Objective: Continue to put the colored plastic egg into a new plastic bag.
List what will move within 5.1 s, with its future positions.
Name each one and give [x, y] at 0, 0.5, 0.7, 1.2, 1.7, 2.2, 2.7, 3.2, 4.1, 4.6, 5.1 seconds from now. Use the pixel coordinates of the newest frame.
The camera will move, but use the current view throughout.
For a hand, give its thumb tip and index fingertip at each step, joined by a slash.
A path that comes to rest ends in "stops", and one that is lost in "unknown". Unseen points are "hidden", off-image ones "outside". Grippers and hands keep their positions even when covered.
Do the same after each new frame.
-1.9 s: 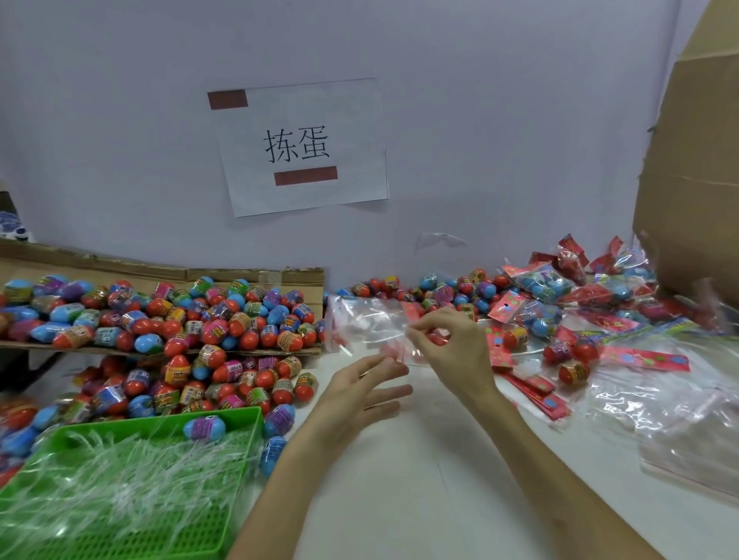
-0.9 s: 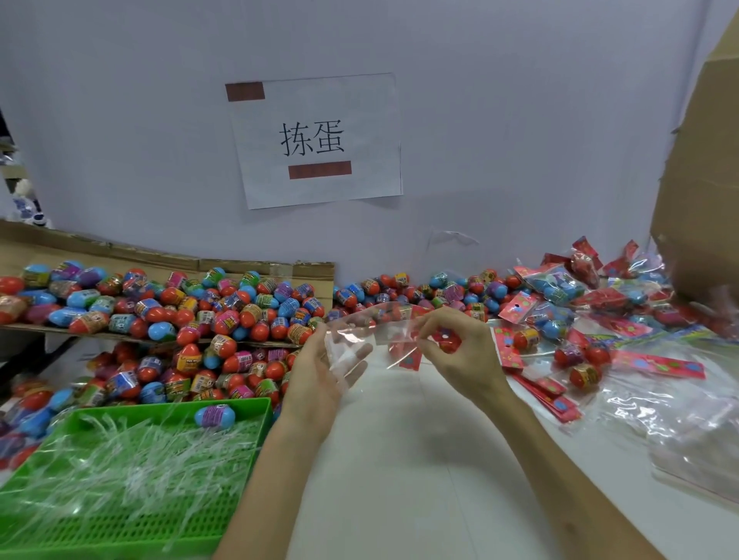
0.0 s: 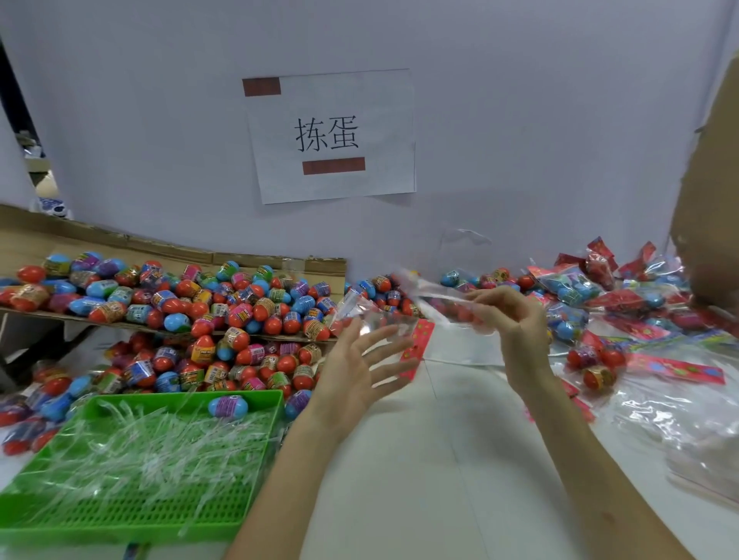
clear plastic bag with red header: [436, 303] [425, 322] [420, 321] [403, 339] [393, 344] [396, 322] [374, 322] [359, 325] [308, 332] stops
clear plastic bag with red header: [393, 338] [399, 350] [398, 352] [401, 363] [400, 381] stops
handful of red plastic eggs with printed wrappers: hidden hidden hidden hidden hidden hidden hidden hidden [393, 290] [387, 300] [436, 295]
left hand: [363, 316]/[396, 332] [386, 346]/[392, 349] [383, 364]/[395, 358] [387, 359]/[390, 359] [372, 321]/[399, 332] [403, 337]/[393, 341] [371, 338]/[372, 333] [393, 333]/[406, 328] [333, 324]/[337, 323] [330, 324]/[335, 322] [330, 322]/[344, 320]
right hand: [471, 305]/[470, 303] [452, 321]/[452, 316] [457, 323]/[451, 306] [388, 366]/[387, 342] [397, 361]/[393, 330] [438, 311]/[430, 306] [425, 318]/[425, 312] [401, 337]/[400, 347] [376, 302]/[390, 287] [382, 310]/[386, 301] [438, 272]/[422, 280]

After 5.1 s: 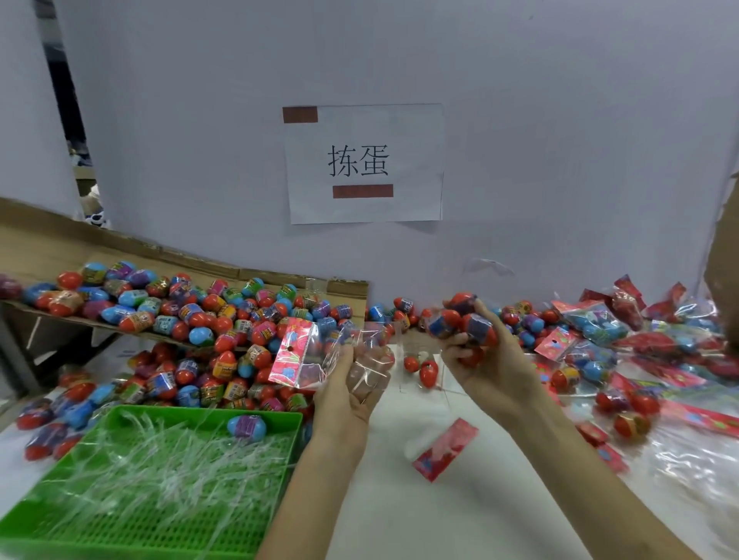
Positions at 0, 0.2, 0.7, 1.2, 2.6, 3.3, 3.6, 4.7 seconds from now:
clear plastic bag with red header: [330, 359] [336, 361] [351, 360] [354, 363] [384, 378] [366, 369] [373, 371] [373, 376]
handful of red plastic eggs with printed wrappers: [464, 327] [447, 352] [433, 368] [433, 371] [432, 371] [398, 373] [395, 371] [391, 373]
left hand: [353, 346]/[367, 345] [357, 346]/[371, 346] [388, 350]/[402, 349] [408, 371]/[406, 354] [435, 386]/[444, 384] [412, 371]/[423, 371] [412, 372]/[418, 369] [412, 369]/[424, 368]
right hand: [467, 304]/[451, 311] [457, 327]/[427, 334] [437, 341]/[418, 346] [427, 349]/[431, 342] [436, 351]/[446, 324] [418, 369]/[414, 355] [449, 376]/[438, 355] [421, 368]/[414, 357]

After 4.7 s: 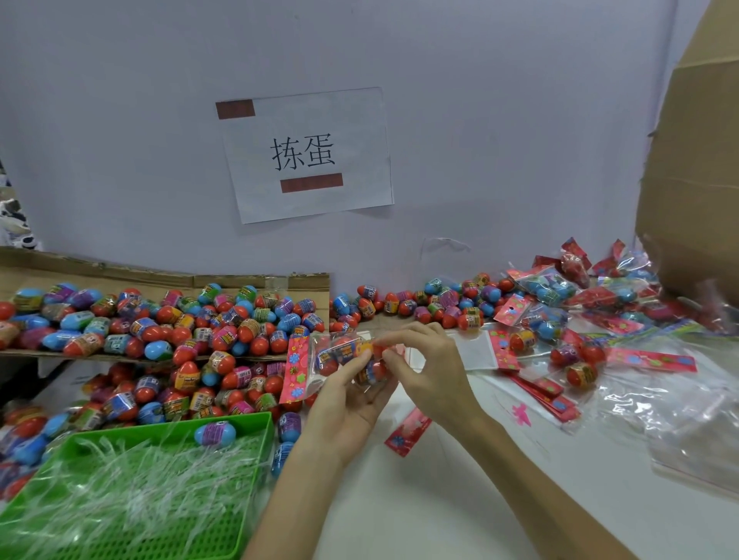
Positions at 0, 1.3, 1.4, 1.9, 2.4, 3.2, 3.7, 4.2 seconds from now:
clear plastic bag with red header: [338, 365] [342, 362] [336, 361] [335, 362] [343, 362] [335, 353] [338, 339] [343, 340]
handful of red plastic eggs with printed wrappers: [356, 359] [354, 353] [348, 352] [341, 350] [354, 350] [350, 352] [345, 338] [347, 338]
left hand: [375, 353]/[388, 350] [382, 351]/[397, 348] [376, 349]/[393, 346] [372, 350]/[392, 347] [367, 340]/[390, 342] [329, 328]/[372, 331] [354, 340]/[372, 342] [349, 340]/[369, 342]
right hand: [384, 351]/[376, 340] [379, 360]/[370, 357] [377, 365]/[361, 366] [386, 360]/[369, 353] [382, 347]/[391, 327] [379, 354]/[374, 335] [373, 356]/[376, 337] [372, 358]/[376, 337]

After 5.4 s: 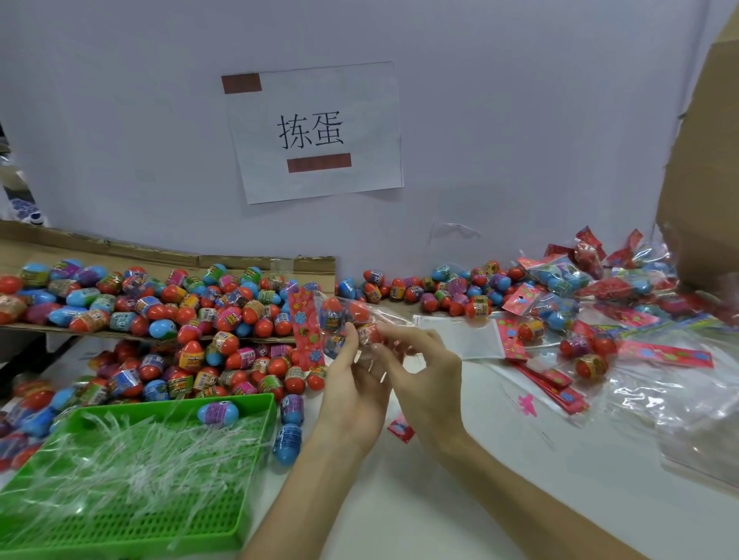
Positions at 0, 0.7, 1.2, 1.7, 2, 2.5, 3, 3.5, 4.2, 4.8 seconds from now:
clear plastic bag with red header: [349, 327] [340, 332] [336, 331] [409, 333] [406, 334] [397, 356] [384, 369] [380, 377] [353, 361] [395, 357]
handful of red plastic eggs with printed wrappers: [349, 326] [344, 328] [342, 327] [413, 321] [407, 324] [395, 351] [384, 366] [379, 370] [348, 357] [395, 362]
left hand: [358, 325]/[390, 330] [334, 319]/[371, 317] [352, 324]/[378, 326] [386, 325]/[392, 323] [391, 335]/[386, 319] [395, 327]/[393, 322] [371, 338]/[383, 341] [350, 318]/[372, 318] [300, 323]/[316, 324] [337, 305]/[351, 320]
right hand: [374, 347]/[378, 324] [373, 338]/[384, 309] [368, 344]/[373, 354] [440, 303]/[445, 304] [419, 298]/[426, 283] [391, 322]/[395, 323] [389, 324]/[396, 328] [379, 336]/[386, 328] [382, 354]/[383, 345] [412, 321]/[407, 325]

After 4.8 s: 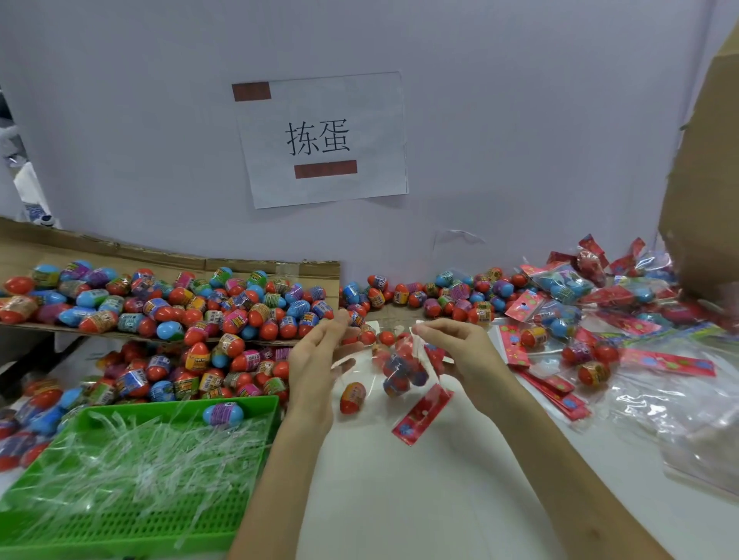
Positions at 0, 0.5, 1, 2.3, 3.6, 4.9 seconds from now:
clear plastic bag with red header: [398, 361] [412, 376] [409, 379] [427, 352] [411, 383] [419, 390]
handful of red plastic eggs with printed wrappers: [398, 366] [412, 377] [406, 382] [430, 352] [411, 384] [416, 391]
left hand: [343, 309]/[356, 324] [362, 352]/[367, 346] [353, 340]/[356, 332] [376, 347]/[361, 322] [365, 339]/[372, 315] [370, 338]/[381, 326]
right hand: [416, 326]/[411, 330] [430, 335]/[426, 337] [431, 334]/[429, 324] [434, 321]/[436, 316] [388, 349]/[389, 332] [398, 346]/[396, 359]

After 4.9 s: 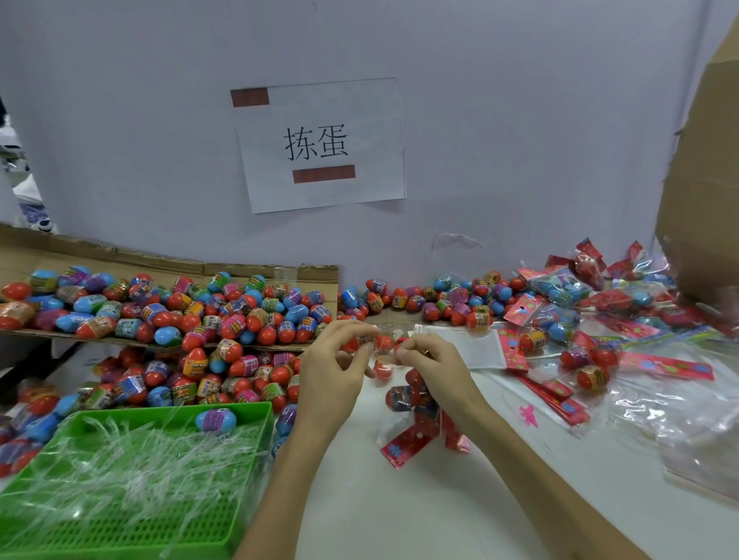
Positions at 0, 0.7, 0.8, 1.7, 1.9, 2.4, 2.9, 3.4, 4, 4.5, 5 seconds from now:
clear plastic bag with red header: [418, 395] [420, 396] [420, 396] [408, 371] [401, 373] [387, 384] [387, 380] [384, 379] [384, 384] stops
handful of red plastic eggs with printed wrappers: [415, 396] [415, 396] [416, 396] [407, 371] [398, 373] [387, 381] stops
left hand: [368, 343]/[380, 331] [388, 352]/[391, 341] [388, 351]/[394, 342] [391, 342]/[361, 316] [384, 343]/[385, 338] [377, 340]/[377, 335] [356, 340]/[375, 325] [351, 329]/[371, 319] [349, 335]/[365, 324] [352, 337]/[370, 329] [348, 333]/[365, 324]
right hand: [397, 351]/[395, 364] [404, 338]/[395, 349] [403, 336]/[397, 349] [410, 327]/[407, 318] [407, 324]/[400, 320] [394, 339]/[393, 342] [404, 324]/[400, 326] [399, 330]/[393, 331] [406, 331]/[396, 334] [404, 344]/[398, 338] [414, 329]/[403, 335]

